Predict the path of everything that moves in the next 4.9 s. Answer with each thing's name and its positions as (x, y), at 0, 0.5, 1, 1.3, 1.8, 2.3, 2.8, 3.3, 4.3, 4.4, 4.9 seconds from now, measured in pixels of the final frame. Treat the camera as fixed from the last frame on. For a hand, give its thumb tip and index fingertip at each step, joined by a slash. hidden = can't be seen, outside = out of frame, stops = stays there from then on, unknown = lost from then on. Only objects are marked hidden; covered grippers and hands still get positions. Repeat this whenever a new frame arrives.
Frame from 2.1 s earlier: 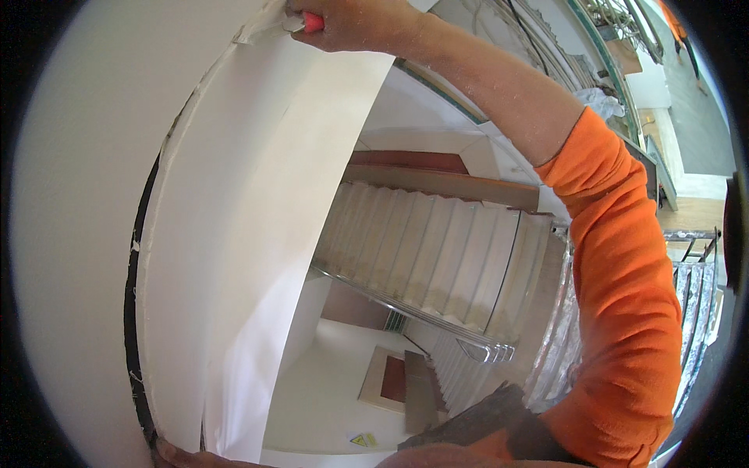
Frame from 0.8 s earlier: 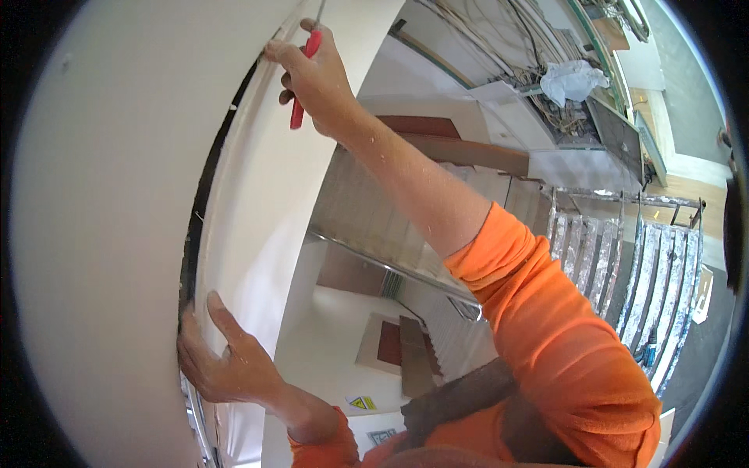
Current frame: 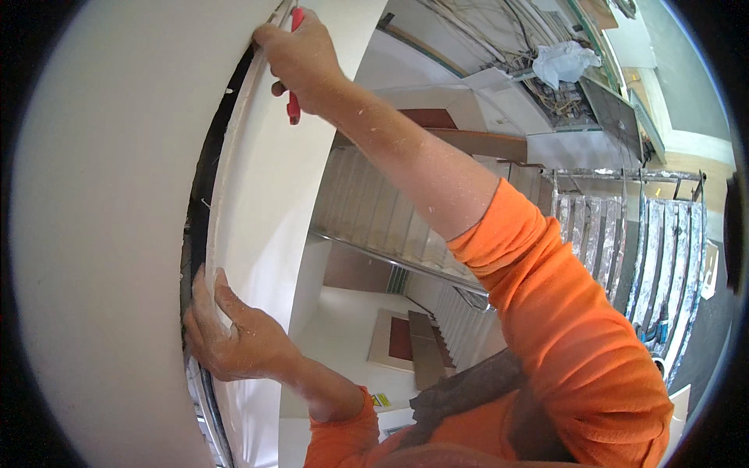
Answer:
red utility knife: (296, 35) (302, 29) (311, 40) (324, 37) (344, 34) (360, 32) (315, 30) (312, 14) hidden hidden (313, 17)
long white drywall panel: (269, 205) (269, 207) (262, 217) (263, 214) (262, 213) (269, 195) (267, 205) (278, 197) (313, 109) (281, 113) (310, 102)
left hand: (217, 273)/(205, 272) (219, 275)/(208, 268) (217, 280)/(206, 276) (217, 274)/(205, 272) (214, 270)/(202, 268) (211, 272)/(201, 267) (215, 282)/(205, 271) (221, 281)/(208, 271) (269, 146)/(238, 137) (261, 131)/(228, 119) (258, 67)/(237, 61)
right hand: (258, 39)/(288, 24) (267, 38)/(296, 30) (312, 37)/(338, 25) (329, 12)/(328, 1) outside outside/(338, 10) (273, 14)/(282, 30) (274, 20)/(292, 40) unknown

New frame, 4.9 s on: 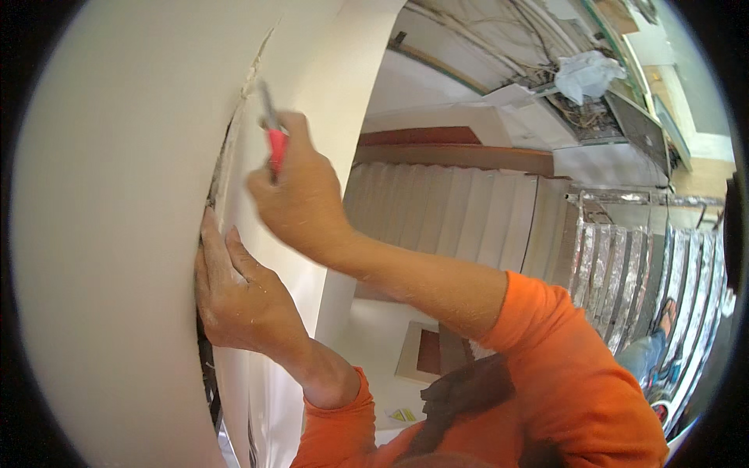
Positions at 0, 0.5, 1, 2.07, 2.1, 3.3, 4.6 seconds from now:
red utility knife: (276, 140) (303, 146) (302, 84) (293, 104) (296, 106) (286, 152) (293, 70)
long white drywall panel: (287, 257) (277, 221) (282, 210) (275, 211) (276, 212) (272, 230) (284, 204)
left hand: (230, 232)/(211, 224) (237, 229)/(219, 240) (228, 248)/(222, 255) (237, 243)/(230, 258) (238, 240)/(231, 255) (215, 255)/(225, 237) (231, 237)/(229, 244)
right hand: (262, 168)/(273, 131) (308, 144)/(309, 126) (300, 76)/(305, 58) (259, 97)/(270, 113) (273, 96)/(282, 111) (242, 120)/(242, 135) (313, 66)/(326, 54)

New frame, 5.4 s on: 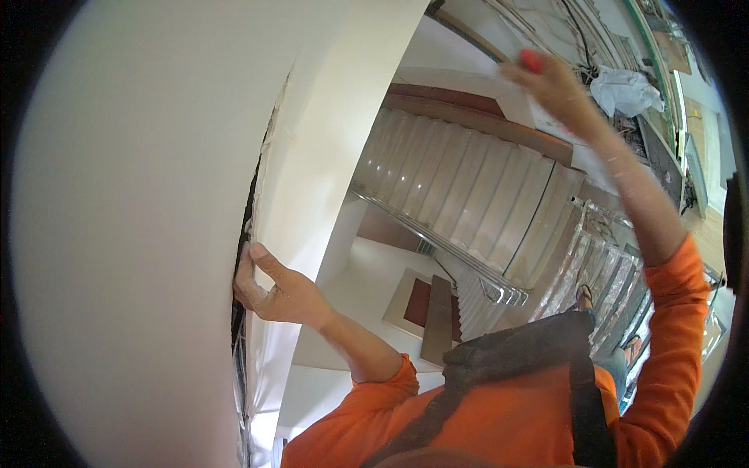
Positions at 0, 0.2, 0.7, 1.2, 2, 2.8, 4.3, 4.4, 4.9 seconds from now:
red utility knife: (530, 62) (361, 97) (304, 114) (379, 76) (370, 48) (353, 84) (341, 100) (442, 17) (357, 49)
long white drywall panel: (300, 211) (296, 217) (289, 228) (293, 217) (302, 200) (297, 216) (293, 232) (296, 222) (302, 184)
right hand: (504, 66)/(521, 80) (310, 107)/(338, 113) (273, 120)/(287, 134) (351, 55)/(364, 68) (339, 43)/(347, 54) (352, 89)/(360, 72) (346, 94)/(348, 77) (415, 34)/(430, 27) (348, 49)/(354, 34)

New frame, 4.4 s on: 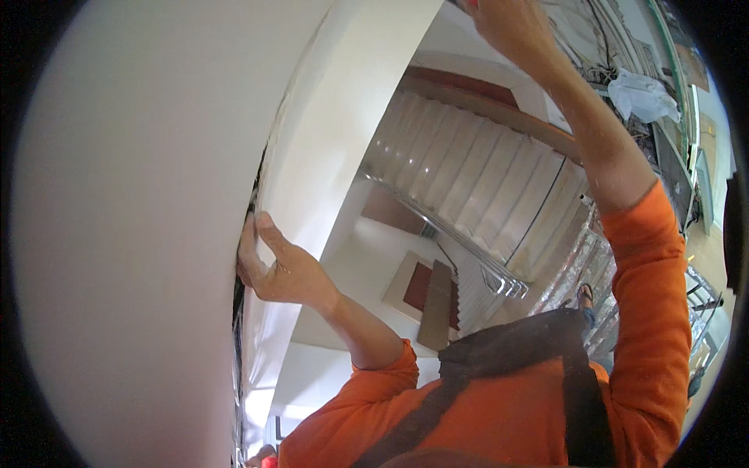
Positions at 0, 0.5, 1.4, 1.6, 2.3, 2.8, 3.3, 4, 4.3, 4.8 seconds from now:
red utility knife: (470, 5) (381, 28) (561, 48) (411, 73) (337, 154) (315, 184) (313, 171) (305, 171) (315, 175) (297, 185)
long white drywall panel: (307, 201) (314, 162) (316, 157) (306, 173) (304, 214) (304, 227) (306, 212) (309, 213) (305, 219) (305, 220)
left hand: (257, 217)/(255, 223) (253, 217)/(248, 225) (252, 226)/(246, 235) (257, 225)/(252, 228) (266, 222)/(252, 222) (262, 231)/(251, 227) (259, 233)/(244, 235) (260, 229)/(250, 231) (260, 231)/(248, 226) (262, 236)/(254, 237)
right hand: (442, 19)/(457, 13) (371, 27)/(379, 13) (538, 40)/(542, 45) (380, 75)/(406, 61) (313, 169)/(317, 132) (314, 167)/(267, 162) (299, 166)/(264, 154) (291, 165)/(268, 158) (301, 179)/(272, 176) (290, 186)/(268, 178)

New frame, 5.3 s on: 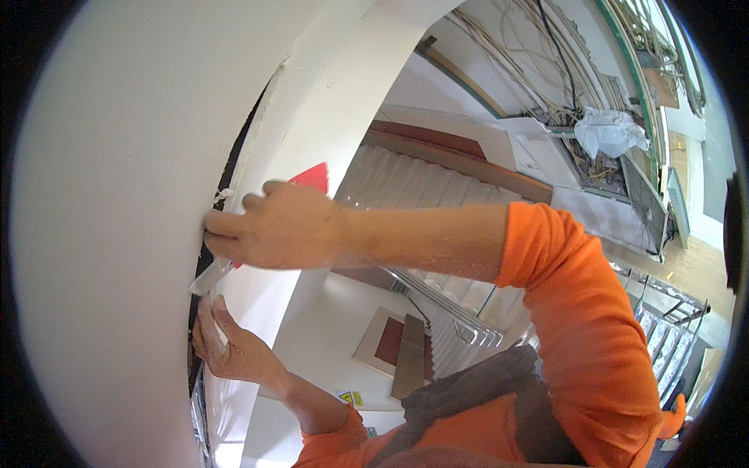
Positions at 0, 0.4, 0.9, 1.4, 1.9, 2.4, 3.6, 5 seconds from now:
red utility knife: (258, 236) (250, 236) (263, 201) (260, 199) (284, 161) (273, 161) (344, 63) (314, 149)
long white drywall panel: (263, 287) (262, 285) (268, 263) (267, 262) (274, 232) (277, 229) (286, 208) (286, 206)
left hand: (218, 298)/(208, 298) (224, 284)/(211, 286) (222, 288)/(207, 288) (226, 287)/(210, 284) (221, 287)/(205, 285) (227, 267)/(208, 268) (230, 260)/(213, 266) (232, 258)/(215, 267)
right hand: (243, 246)/(224, 235) (242, 250)/(232, 237) (247, 222)/(245, 210) (247, 221)/(247, 206) (268, 179)/(247, 161) (261, 178)/(257, 164) (333, 65)/(337, 50) (301, 150)/(254, 148)

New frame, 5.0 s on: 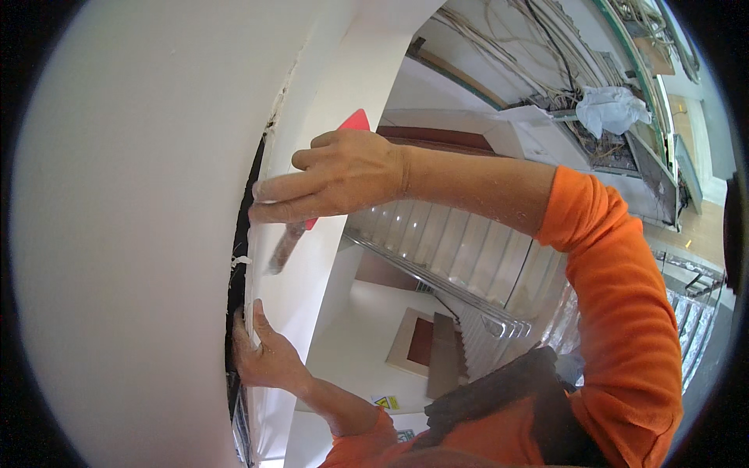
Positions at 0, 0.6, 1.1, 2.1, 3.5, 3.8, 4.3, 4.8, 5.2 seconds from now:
red utility knife: (316, 199) (302, 201) (289, 189) (291, 174) (300, 185) (307, 183) (369, 81) (368, 12) (458, 18)
long white drywall panel: (298, 252) (295, 258) (296, 249) (298, 244) (303, 258) (307, 252) (311, 211) (317, 188) (316, 182)
left hand: (255, 302)/(240, 311) (252, 307)/(237, 315) (251, 306)/(235, 315) (250, 318)/(235, 322) (263, 263)/(251, 273) (265, 262)/(253, 271) (270, 239)/(252, 247) (264, 250)/(255, 258) (273, 191)/(246, 205)
right hand: (304, 200)/(258, 208) (291, 213)/(258, 196) (279, 208)/(268, 192) (280, 196)/(274, 184) (288, 201)/(282, 192) (288, 202)/(285, 190) (367, 96)/(354, 76) (357, 27)/(360, 16) (451, 18)/(453, 7)

